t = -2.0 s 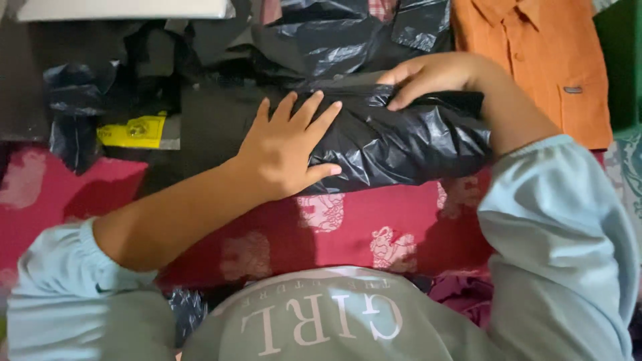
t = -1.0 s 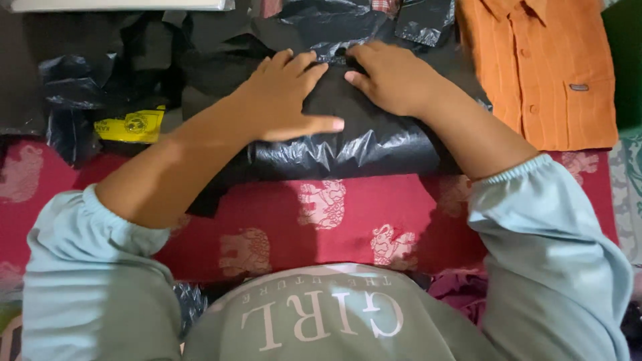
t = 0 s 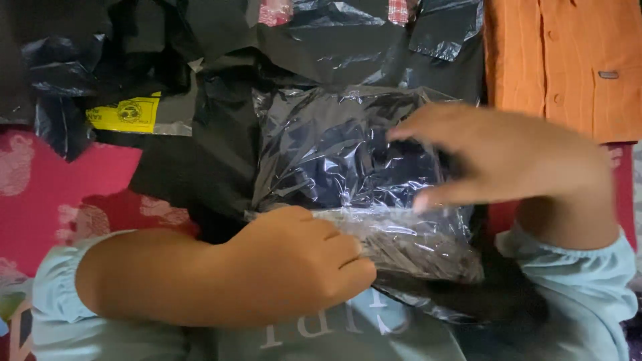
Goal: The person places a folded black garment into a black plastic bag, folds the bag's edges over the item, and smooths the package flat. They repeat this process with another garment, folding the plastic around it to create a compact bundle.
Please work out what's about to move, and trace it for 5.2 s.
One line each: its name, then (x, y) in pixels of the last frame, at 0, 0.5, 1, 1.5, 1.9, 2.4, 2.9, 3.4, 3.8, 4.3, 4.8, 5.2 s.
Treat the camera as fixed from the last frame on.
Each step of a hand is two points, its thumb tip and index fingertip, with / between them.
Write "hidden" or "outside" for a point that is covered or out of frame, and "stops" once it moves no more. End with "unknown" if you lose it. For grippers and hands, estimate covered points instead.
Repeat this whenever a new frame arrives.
black plastic bag: (336, 206) (334, 206) (337, 207) (351, 188) (358, 171) (363, 160) (355, 130) (352, 119) (339, 123) (319, 125) (336, 133) (339, 127)
dark folded garment in clear plastic: (353, 165) (349, 166) (350, 157) (396, 117) (382, 92) (393, 91) hidden hidden hidden hidden hidden hidden
left hand: (352, 273)/(349, 268) (347, 281)/(343, 278) (348, 265)/(348, 258) (332, 163)/(327, 136) (328, 137)/(325, 115) (334, 115)/(329, 91) (326, 88)/(322, 79) (328, 84)/(321, 77) (318, 85)/(308, 79) (252, 67)/(243, 60) (351, 152)/(339, 84) (342, 156)/(324, 101)
right hand: (422, 209)/(398, 137) (384, 260)/(352, 207) (376, 255)/(372, 246) (399, 96)/(369, 105) (388, 69)/(370, 65) (388, 83)/(360, 88) (409, 30)/(386, 61) (492, 74)/(479, 50) (347, 154)/(338, 77) (342, 166)/(326, 98) (346, 167)/(333, 97) (363, 156)/(370, 96)

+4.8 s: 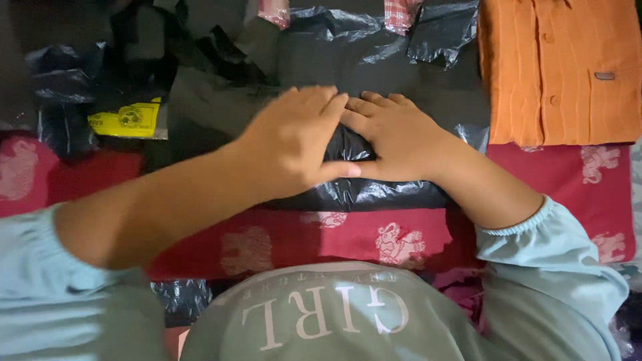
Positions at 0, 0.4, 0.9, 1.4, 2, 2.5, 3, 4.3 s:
black plastic bag: (336, 140) (339, 135) (347, 147) (350, 155) (330, 160) (311, 157) (319, 154) (343, 167)
left hand: (350, 159)/(339, 94) (342, 163)/(324, 109) (339, 184)/(302, 144) (314, 175)/(276, 150) (285, 149)/(264, 135) (158, 148)/(230, 111) (166, 132)/(204, 123) (340, 230)/(339, 132)
right hand: (346, 174)/(334, 106) (363, 163)/(370, 105) (382, 166)/(392, 132) (423, 174)/(454, 151) (354, 217)/(333, 137) (356, 215)/(335, 135) (357, 216)/(338, 133) (350, 215)/(337, 139)

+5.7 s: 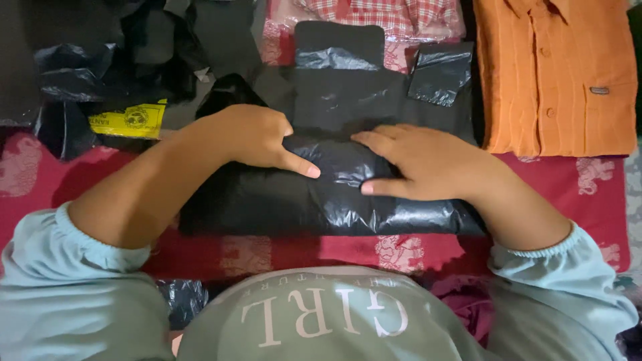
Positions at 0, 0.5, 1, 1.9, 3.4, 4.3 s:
black plastic bag: (336, 160) (332, 169) (326, 167) (318, 180) (313, 179) (355, 179)
left hand: (314, 176)/(274, 155) (298, 149)/(287, 143) (313, 136)/(333, 128) (306, 228)/(281, 173) (218, 119)/(199, 107) (316, 213)/(287, 172)
right hand: (361, 189)/(362, 143) (360, 197)/(337, 144) (341, 218)/(330, 158) (335, 217)/(329, 169) (348, 217)/(329, 174) (447, 167)/(448, 137)

